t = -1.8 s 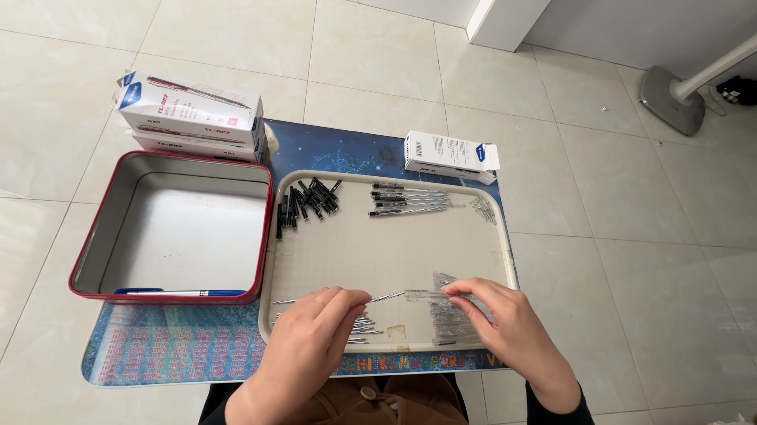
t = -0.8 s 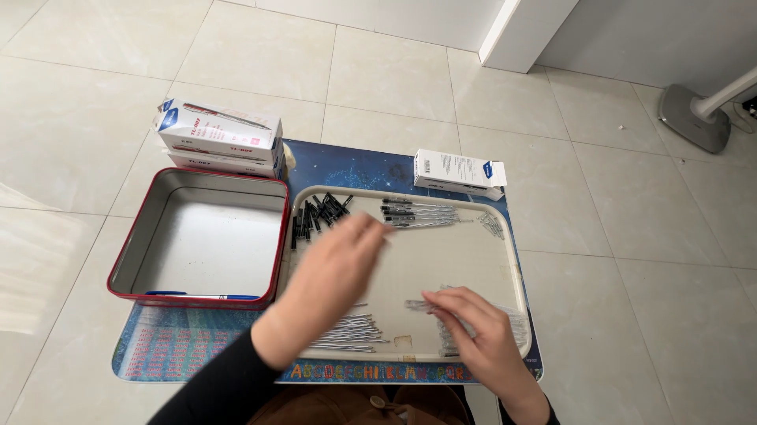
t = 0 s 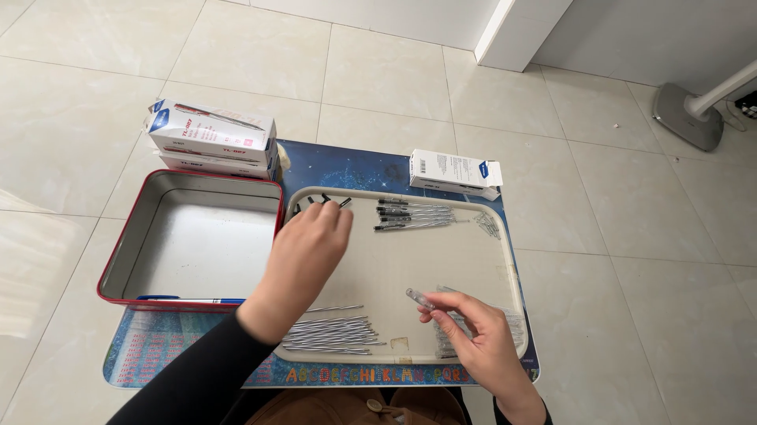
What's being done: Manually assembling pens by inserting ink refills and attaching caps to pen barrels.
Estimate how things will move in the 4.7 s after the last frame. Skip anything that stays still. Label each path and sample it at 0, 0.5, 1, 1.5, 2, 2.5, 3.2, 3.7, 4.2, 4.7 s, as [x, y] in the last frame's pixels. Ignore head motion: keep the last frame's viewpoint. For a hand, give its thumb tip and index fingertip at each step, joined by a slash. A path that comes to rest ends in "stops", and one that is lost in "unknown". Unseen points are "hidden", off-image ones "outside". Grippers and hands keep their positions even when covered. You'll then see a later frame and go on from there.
clear pen barrel: [435, 309] [427, 316] [427, 317] [426, 320] [424, 321] [423, 321] [424, 322] [418, 286] [413, 303] [431, 201]
black pen clicker cap: hidden [374, 293] [383, 293] [385, 297] [398, 305] [400, 307] [402, 314] [399, 282] [389, 299] [407, 198]
left hand: [319, 230]/[334, 232] [353, 289]/[359, 287] [351, 294]/[363, 297] [356, 299]/[365, 304] [367, 297]/[378, 301] [375, 300]/[386, 287] [386, 327]/[379, 296] [369, 303]/[369, 283] [371, 301]/[369, 301] [350, 296]/[349, 283]
right hand: [434, 315]/[421, 298] [427, 317]/[415, 311] [429, 319]/[416, 312] [428, 320]/[414, 313] [423, 322]/[410, 316] [421, 323]/[408, 314] [418, 321]/[407, 316] [419, 289]/[410, 285] [415, 304]/[398, 298] [430, 205]/[424, 201]

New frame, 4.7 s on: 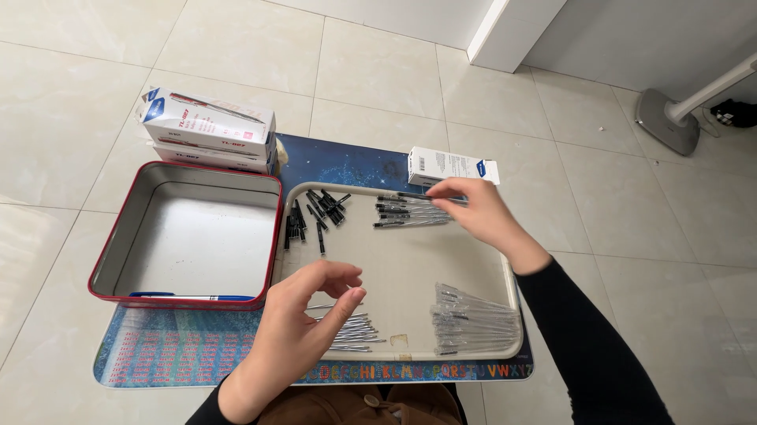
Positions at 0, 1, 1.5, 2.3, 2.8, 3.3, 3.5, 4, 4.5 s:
clear pen barrel: [435, 197] [419, 205] [419, 205] [419, 205] [419, 205] [419, 205] [419, 205] [417, 204] [410, 235]
black pen clicker cap: [412, 195] [400, 197] [400, 197] [400, 197] [400, 197] [400, 197] [400, 197] [400, 200] [388, 229]
thin ink refill: hidden [340, 304] [340, 297] [367, 307] [402, 335] [392, 335] [377, 318] [354, 310] [332, 306]
small metal spring: hidden hidden hidden hidden [428, 307] [407, 321] [393, 300] [371, 299] [351, 289]
left hand: [359, 292]/[358, 279] [329, 307]/[321, 306] [325, 297]/[322, 303] [365, 316]/[370, 307] [399, 346]/[410, 333] [394, 340]/[404, 323] [378, 325]/[388, 313] [356, 312]/[362, 314] [345, 308]/[344, 310]
right hand: [434, 202]/[427, 198] [481, 216]/[479, 213] [466, 222]/[464, 220] [466, 279]/[455, 276] [439, 296]/[429, 296] [403, 327]/[396, 324] [431, 251]/[425, 243] [410, 209]/[407, 205] [404, 242]/[402, 234]

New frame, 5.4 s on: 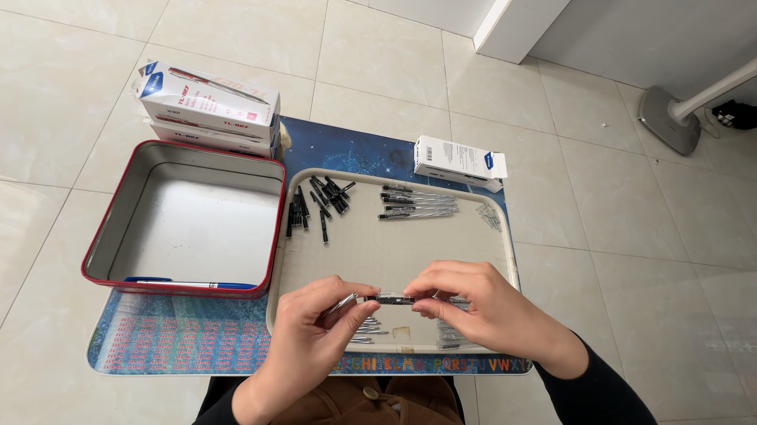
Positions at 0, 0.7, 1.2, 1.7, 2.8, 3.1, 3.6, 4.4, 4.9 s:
clear pen barrel: [419, 301] [425, 193] [416, 195] [419, 200] hidden hidden hidden hidden hidden
black pen clicker cap: [394, 300] [405, 190] [397, 192] [398, 196] hidden hidden hidden hidden hidden
thin ink refill: [338, 305] [332, 296] [328, 289] [323, 288] [363, 304] [375, 302] [382, 300] [409, 320] hidden
small metal spring: hidden [349, 279] [345, 276] [339, 277] [384, 301] [403, 302] [409, 304] hidden hidden
clear pen barrel: hidden hidden hidden hidden [485, 282] [442, 331] [440, 336] [441, 342] [462, 305]
black pen clicker cap: [324, 227] [324, 227] [324, 227] [324, 227] [324, 227] [324, 227] [324, 227] [324, 227] [332, 242]
left hand: [375, 304]/[378, 297] [346, 295]/[358, 272] [330, 291]/[335, 300] [324, 292]/[330, 297] [363, 307]/[373, 301] [373, 300]/[381, 299] [369, 290]/[393, 299] [405, 320]/[432, 309] [337, 244]/[321, 239]
right hand: [413, 309]/[402, 300] [423, 198]/[419, 198] [410, 203]/[412, 196] [458, 251]/[460, 249] [491, 301]/[475, 283] [450, 337]/[430, 330] [450, 343]/[431, 338] [442, 341]/[424, 335] [459, 319]/[438, 308]

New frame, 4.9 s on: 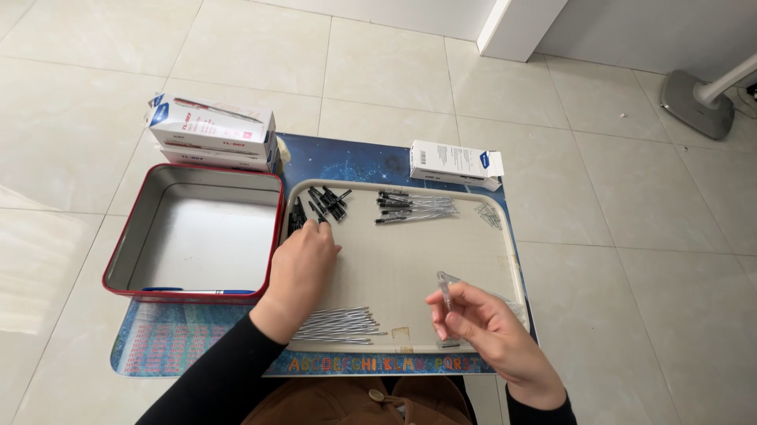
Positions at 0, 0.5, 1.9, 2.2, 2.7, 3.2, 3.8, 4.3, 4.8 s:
clear pen barrel: [450, 302] [432, 299] [408, 311] [405, 315] [421, 297] [424, 191] hidden hidden hidden
black pen clicker cap: [330, 248] [338, 264] [380, 307] [380, 313] [397, 292] [402, 191] hidden hidden hidden
left hand: [337, 251]/[322, 247] [331, 277]/[317, 288] [371, 314]/[377, 300] [362, 310]/[378, 300] [335, 289]/[353, 284] [320, 283]/[332, 287] [334, 316]/[326, 308] [330, 307]/[323, 311] [330, 297]/[326, 299]
right hand: [446, 316]/[427, 307] [431, 306]/[423, 293] [408, 317]/[391, 302] [410, 321]/[395, 304] [433, 306]/[414, 291] [426, 192]/[421, 190] [470, 223]/[463, 219] [520, 246]/[515, 242] [488, 213]/[482, 210]

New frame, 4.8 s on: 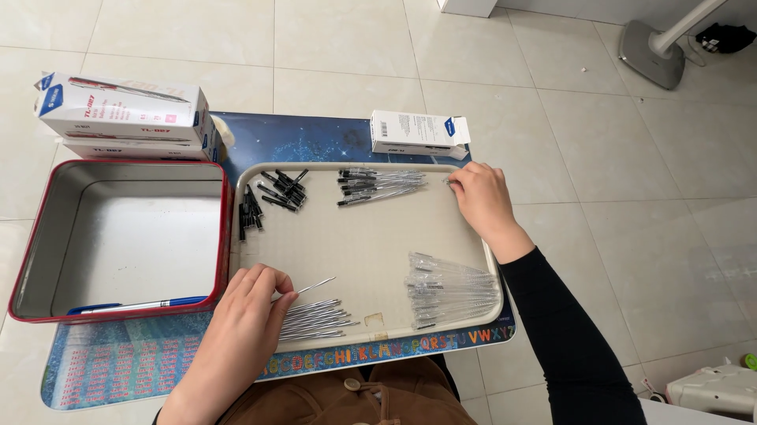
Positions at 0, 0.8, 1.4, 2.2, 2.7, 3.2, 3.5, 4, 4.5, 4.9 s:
thin ink refill: [300, 292] [300, 293] [303, 293] [306, 296] [310, 298] [317, 300] [326, 304] [333, 323] hidden hidden
clear pen barrel: hidden hidden [438, 246] [439, 246] [401, 303] [400, 305] [398, 309] [388, 331] [388, 303] [400, 308]
left hand: [291, 296]/[286, 298] [290, 298]/[283, 305] [292, 301]/[283, 307] [293, 304]/[291, 309] [289, 300]/[297, 299] [295, 302]/[303, 300] [297, 305]/[316, 299] [297, 319]/[316, 317] [307, 306]/[317, 256] [272, 240]/[266, 208]
right hand: [455, 184]/[449, 182] [452, 242]/[450, 242] [452, 256]/[443, 253] [446, 257]/[440, 257] [407, 312]/[398, 309] [409, 313]/[399, 309] [403, 317]/[397, 310] [380, 337]/[365, 327] [391, 313]/[377, 286] [400, 311]/[382, 293]

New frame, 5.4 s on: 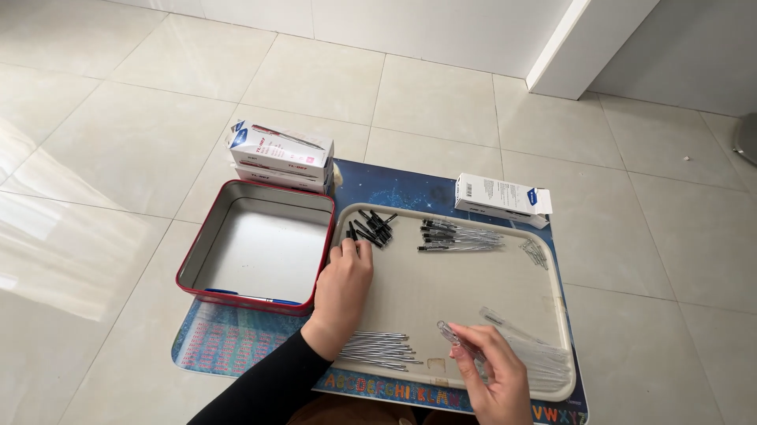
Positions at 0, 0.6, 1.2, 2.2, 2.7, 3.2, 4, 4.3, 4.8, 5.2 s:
clear pen barrel: [461, 345] [458, 343] [449, 352] [446, 351] [444, 347] [446, 349] [455, 236] hidden hidden hidden
black pen clicker cap: hidden [382, 327] [397, 326] [412, 332] [419, 334] [420, 337] [436, 230] hidden hidden hidden
left hand: [342, 259]/[354, 251] [381, 331]/[394, 303] [398, 325]/[402, 312] [396, 320]/[397, 315] [409, 332]/[403, 319] [416, 345]/[412, 321] [375, 330]/[375, 324] [372, 344]/[366, 333] [374, 329]/[366, 330] [372, 329]/[366, 330]
right hand: [455, 350]/[448, 329] [449, 346]/[441, 324] [442, 352]/[430, 329] [438, 354]/[422, 326] [436, 354]/[428, 324] [442, 354]/[438, 350] [452, 242]/[449, 238] [472, 232]/[470, 223] [536, 269]/[539, 262] [527, 258]/[524, 257]

